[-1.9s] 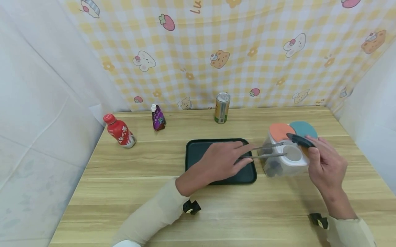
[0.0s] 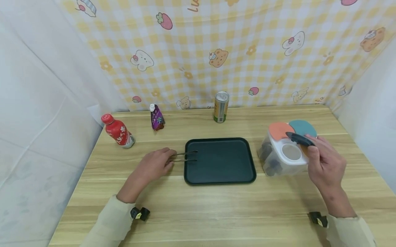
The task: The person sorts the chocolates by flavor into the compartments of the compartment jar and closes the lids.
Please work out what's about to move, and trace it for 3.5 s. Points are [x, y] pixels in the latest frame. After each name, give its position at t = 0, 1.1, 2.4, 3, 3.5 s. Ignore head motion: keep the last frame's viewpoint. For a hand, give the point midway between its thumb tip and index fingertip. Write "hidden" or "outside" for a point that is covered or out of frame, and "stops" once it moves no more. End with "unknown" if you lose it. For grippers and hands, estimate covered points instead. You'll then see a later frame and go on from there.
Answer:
dark blue jar lid flap: [299, 139] [300, 139] [299, 145] [293, 154] [293, 155]
left hand: [172, 160] [185, 152] [293, 148] [289, 160] [286, 159]
right hand: [308, 142] [308, 143] [304, 146] [301, 148] [298, 149]

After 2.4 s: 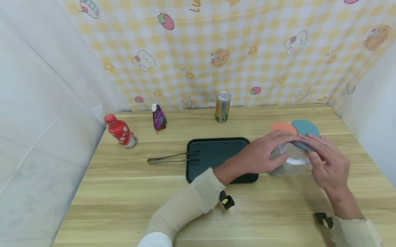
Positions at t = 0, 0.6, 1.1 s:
dark blue jar lid flap: [301, 145] [295, 154] [295, 155]
left hand: [295, 148] [292, 160] [288, 159]

